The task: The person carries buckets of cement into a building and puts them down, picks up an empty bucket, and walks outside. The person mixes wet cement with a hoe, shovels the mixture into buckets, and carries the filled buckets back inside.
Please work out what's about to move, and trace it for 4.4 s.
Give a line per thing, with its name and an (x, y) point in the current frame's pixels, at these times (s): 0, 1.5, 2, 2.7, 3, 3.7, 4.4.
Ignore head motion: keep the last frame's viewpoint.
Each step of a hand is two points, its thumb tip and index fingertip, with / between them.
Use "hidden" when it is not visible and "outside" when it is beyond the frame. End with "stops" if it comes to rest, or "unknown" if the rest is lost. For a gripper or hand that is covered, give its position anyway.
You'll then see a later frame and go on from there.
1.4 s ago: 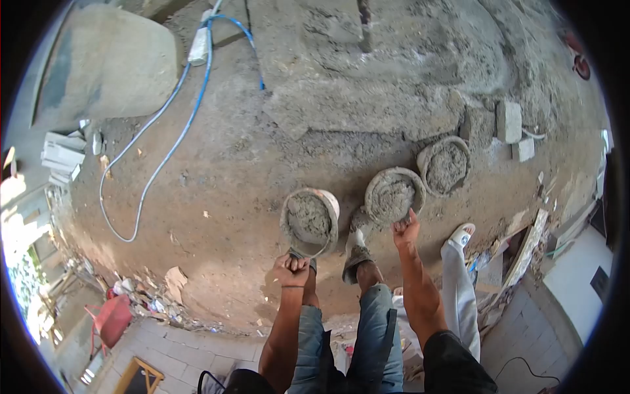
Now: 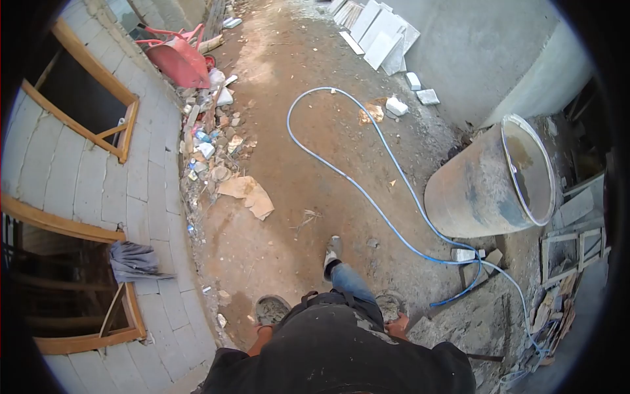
grey cement bucket: (273, 311) (245, 92) (240, 54) (242, 27) (246, 19) (248, 1) outside
grey cement bucket: (390, 308) (316, 54) (297, 23) (288, 11) (285, 3) outside outside
left hand: (256, 320)/(258, 319) (234, 96)/(238, 99) (233, 55)/(236, 58) (233, 27)/(234, 28) (238, 20)/(238, 21) (242, 1)/(243, 1) outside
right hand: (400, 313)/(398, 318) (324, 50)/(324, 55) (304, 20)/(304, 21) (292, 10)/(292, 10) (289, 1)/(289, 2) outside outside

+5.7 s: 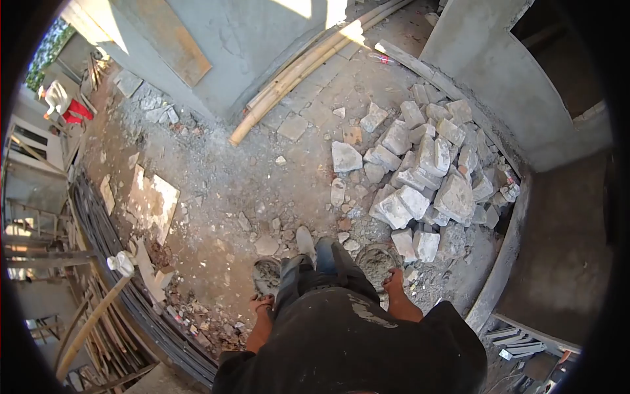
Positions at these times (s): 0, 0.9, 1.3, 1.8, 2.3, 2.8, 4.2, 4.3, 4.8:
grey cement bucket: (268, 275) (277, 111) (300, 45) (321, 21) (344, 13) outside outside outside outside
grey cement bucket: (378, 263) (373, 150) (383, 96) (390, 62) (402, 42) (420, 29) outside outside outside
left hand: (254, 295)/(256, 299) (257, 114)/(258, 119) (287, 46)/(285, 48) (310, 18)/(310, 20) (332, 9)/(332, 11) outside outside outside outside
right hand: (392, 270)/(394, 274) (385, 131)/(386, 133) (390, 72)/(392, 73) (395, 38)/(396, 42) (409, 23)/(408, 24) (422, 12)/(421, 14) outside outside outside

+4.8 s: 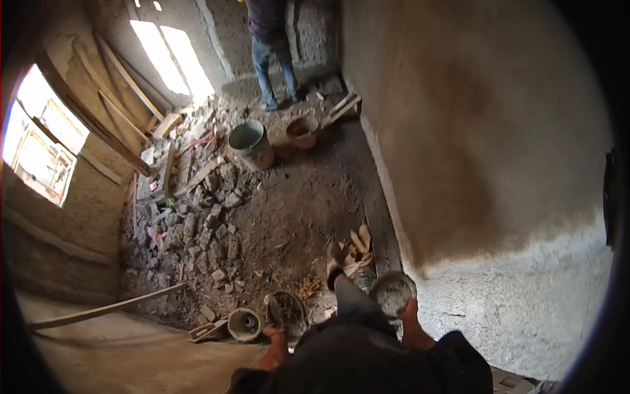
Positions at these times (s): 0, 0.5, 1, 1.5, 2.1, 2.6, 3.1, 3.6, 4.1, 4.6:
grey cement bucket: (286, 313) (270, 269) (254, 200) (269, 164) (273, 163) (275, 161) (283, 133) (285, 118) (291, 129) (291, 129)
grey cement bucket: (394, 295) (374, 230) (334, 161) (304, 159) stops
reddish bucket with yellow handle: (302, 132) (302, 132) (302, 132) (302, 132) (302, 132) (302, 132) (317, 126) (353, 149) (363, 161) (362, 153)
left hand: (267, 327)/(274, 327) (256, 278)/(260, 280) (247, 204)/(248, 209) (263, 165)/(262, 169) (262, 163)/(264, 162) (270, 163)/(270, 163) (271, 126)/(270, 128) (279, 114)/(277, 115) (283, 121)/(285, 124) (287, 189)/(287, 193)
right hand: (406, 300)/(409, 303) (379, 214)/(381, 216) (329, 146)/(333, 146) (301, 146)/(302, 147) (314, 130)/(321, 130) (300, 114)/(304, 114) (326, 106)/(327, 111) (352, 127)/(352, 130) (362, 143)/(366, 147) (362, 125)/(364, 132)

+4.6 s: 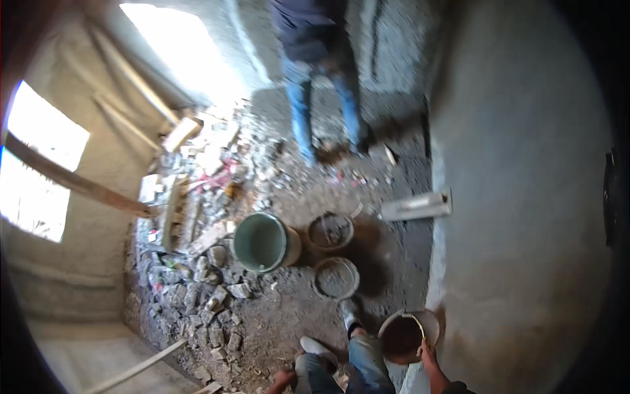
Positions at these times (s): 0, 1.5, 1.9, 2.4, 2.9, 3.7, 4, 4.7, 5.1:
reddish bucket with yellow handle: (408, 337) outside outside outside outside outside outside outside (119, 377)
left hand: (293, 374)/(293, 373) outside outside outside outside outside outside outside outside
right hand: (424, 338)/(420, 352) outside outside outside outside outside outside outside (105, 375)/(110, 378)

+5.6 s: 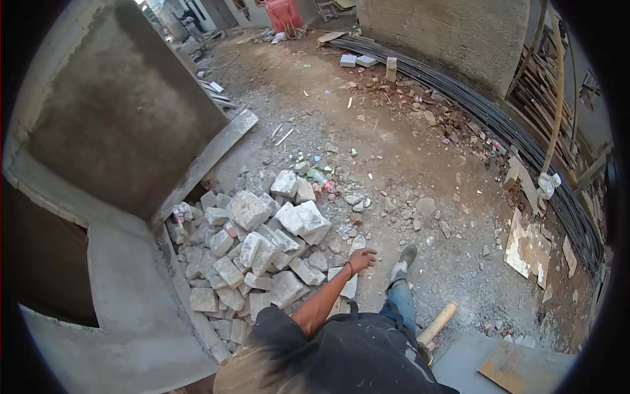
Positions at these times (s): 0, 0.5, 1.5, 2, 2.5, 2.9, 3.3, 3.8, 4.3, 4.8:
reddish bucket with yellow handle: (423, 354) (463, 217) (421, 102) (376, 67) (341, 58) (317, 45) (298, 41) (279, 35) (261, 34) (255, 36)
left hand: (373, 258)/(376, 253) (350, 217)/(351, 220) (338, 88)/(337, 90) (311, 72)/(313, 74) (278, 56)/(278, 59) (266, 56)/(268, 57) (247, 36)/(247, 38) (237, 43)/(238, 43) (226, 44)/(226, 44) (217, 39)/(218, 40)
right hand: (434, 347)/(425, 352) (476, 189)/(472, 200) (404, 70)/(407, 74) (371, 39)/(374, 43) (331, 34)/(331, 37) (306, 27)/(307, 29) (288, 24)/(289, 26) (268, 22)/(268, 24) (252, 21)/(254, 22) (246, 26)/(246, 27)

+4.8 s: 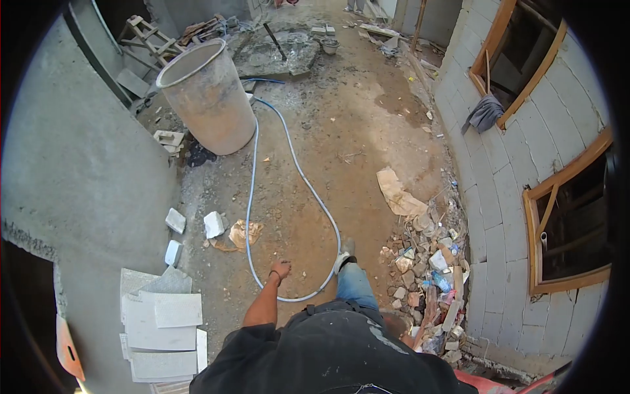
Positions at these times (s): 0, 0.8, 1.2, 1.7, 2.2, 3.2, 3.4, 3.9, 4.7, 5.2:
reddish bucket with yellow handle: (394, 325) (395, 159) (371, 117) (344, 67) (321, 43) (312, 43) stops
wooden-handled hoe: (276, 43) (276, 43) (276, 43) (276, 43) (276, 43) (271, 41) (267, 38) (263, 46) (270, 37) (269, 43)
left hand: (289, 264)/(291, 262) (286, 129)/(285, 132) (284, 80)/(283, 81) (262, 69)/(261, 72) (257, 30)/(255, 31) (266, 29)/(265, 31) (261, 26)/(260, 28) (252, 30)/(251, 33) (259, 33)/(259, 34) (259, 33)/(258, 35)
right hand: (405, 331)/(402, 333) (402, 124)/(401, 129) (369, 77)/(370, 82) (339, 36)/(339, 39) (318, 17)/(318, 19) (299, 21)/(303, 21) (283, 22)/(285, 24) (264, 42)/(264, 43) (262, 29)/(263, 30) (260, 34)/(263, 34)

